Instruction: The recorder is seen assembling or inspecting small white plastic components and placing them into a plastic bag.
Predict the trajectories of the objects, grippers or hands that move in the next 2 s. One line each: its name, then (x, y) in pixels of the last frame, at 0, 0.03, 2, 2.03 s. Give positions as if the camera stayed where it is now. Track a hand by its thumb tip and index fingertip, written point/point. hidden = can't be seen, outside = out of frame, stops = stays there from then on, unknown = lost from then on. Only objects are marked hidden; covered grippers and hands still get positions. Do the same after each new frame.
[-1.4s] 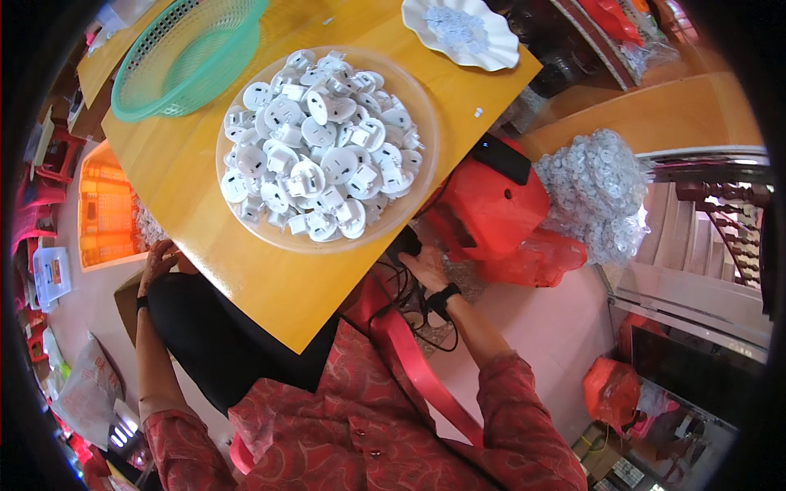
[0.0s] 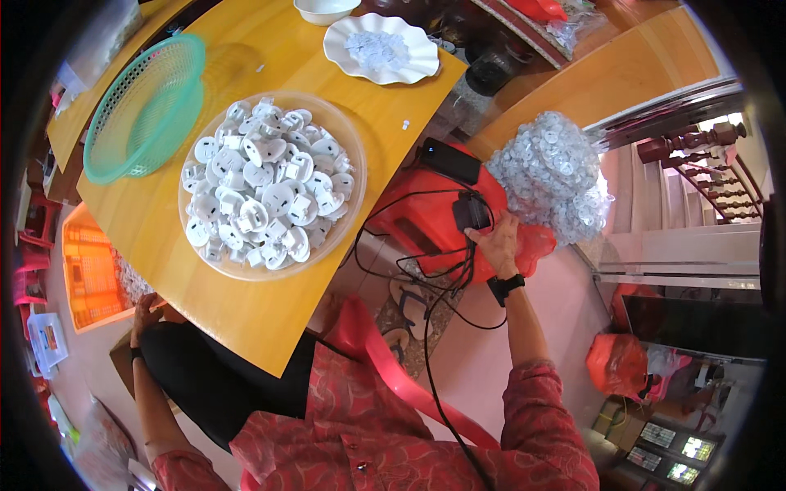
black rectangular power bank: (450, 161) (450, 161) (466, 175) (467, 173)
right hand: (469, 231)/(498, 213) (469, 230)/(499, 211) (480, 181)/(475, 159) (480, 179)/(477, 157)

